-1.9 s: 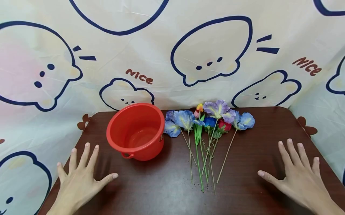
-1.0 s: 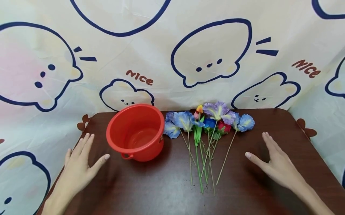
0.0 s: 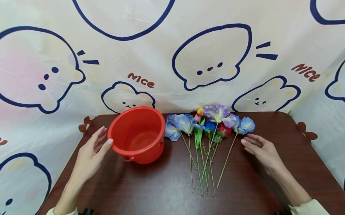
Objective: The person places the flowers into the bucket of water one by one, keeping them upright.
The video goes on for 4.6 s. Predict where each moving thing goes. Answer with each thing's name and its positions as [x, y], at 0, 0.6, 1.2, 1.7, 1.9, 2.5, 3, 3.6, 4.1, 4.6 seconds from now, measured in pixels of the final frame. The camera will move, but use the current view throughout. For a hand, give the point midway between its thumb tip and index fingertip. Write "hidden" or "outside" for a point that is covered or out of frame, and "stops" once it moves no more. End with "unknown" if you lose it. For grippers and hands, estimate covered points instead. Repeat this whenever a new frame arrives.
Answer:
blue iris flower: [241, 129] [241, 129] [241, 129] [242, 128] [245, 125] [257, 106] [255, 97] [244, 78] [226, 65] [186, 58]
right hand: [242, 137] [235, 139] [230, 141] [229, 142] [231, 138] [242, 123] [240, 117] [228, 100] [209, 88] [175, 82]

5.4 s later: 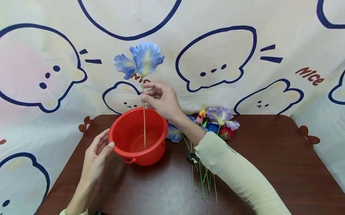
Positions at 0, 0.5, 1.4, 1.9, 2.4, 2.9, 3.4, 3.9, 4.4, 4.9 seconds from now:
blue iris flower: [142, 70] [135, 86] [128, 94] [128, 98] [128, 100] [129, 105] stops
right hand: [138, 91] [131, 104] [126, 112] [127, 116] [128, 116] [135, 108] [177, 101] [212, 110] [221, 121] [219, 129]

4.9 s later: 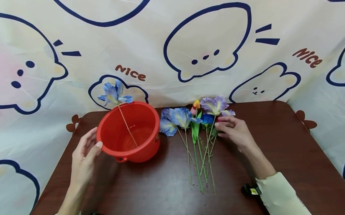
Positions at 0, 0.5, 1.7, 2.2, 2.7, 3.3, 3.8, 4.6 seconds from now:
purple iris flower: [216, 111] [216, 111] [221, 101] [212, 99] [194, 92] [167, 71] [139, 46] [132, 68]
right hand: [214, 121] [212, 123] [212, 117] [205, 117] [191, 110] [166, 95] [141, 73] [130, 88]

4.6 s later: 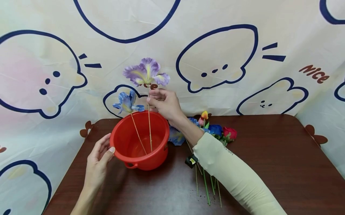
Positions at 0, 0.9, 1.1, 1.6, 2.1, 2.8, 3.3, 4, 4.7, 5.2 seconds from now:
purple iris flower: [148, 79] [141, 90] [140, 93] [149, 103] stops
blue iris flower: [194, 122] [194, 122] [194, 122] [194, 122] [194, 122] [194, 122] [194, 122] [194, 122] [190, 133] [198, 119]
right hand: [144, 96] [140, 106] [140, 108] [149, 112] [166, 110] [191, 116] [196, 128] [193, 141] [190, 147] [195, 134]

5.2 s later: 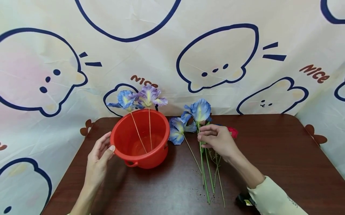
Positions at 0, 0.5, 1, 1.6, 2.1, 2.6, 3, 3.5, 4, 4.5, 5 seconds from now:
blue iris flower: [198, 117] [196, 101] [183, 78] [166, 63] [155, 68] [135, 83] [124, 97] [115, 106] [117, 108] [115, 115] [112, 118]
right hand: [195, 133] [192, 118] [179, 100] [161, 87] [151, 90] [135, 102] [126, 112] [119, 120] [121, 124] [124, 129] [124, 125]

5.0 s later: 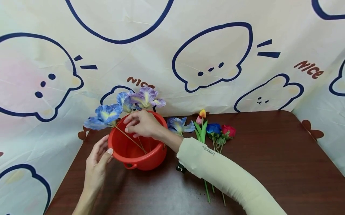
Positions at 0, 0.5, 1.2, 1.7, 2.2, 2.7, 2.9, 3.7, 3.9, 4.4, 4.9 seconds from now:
blue iris flower: [179, 128] [179, 128] [179, 128] [179, 128] [179, 128] [179, 128] [179, 128] [179, 128] [176, 127] [177, 108] [183, 90]
right hand: [122, 127] [136, 117] [185, 111] [207, 117] [205, 126] [191, 133] [187, 134] [180, 139] [180, 140] [183, 126] [184, 106]

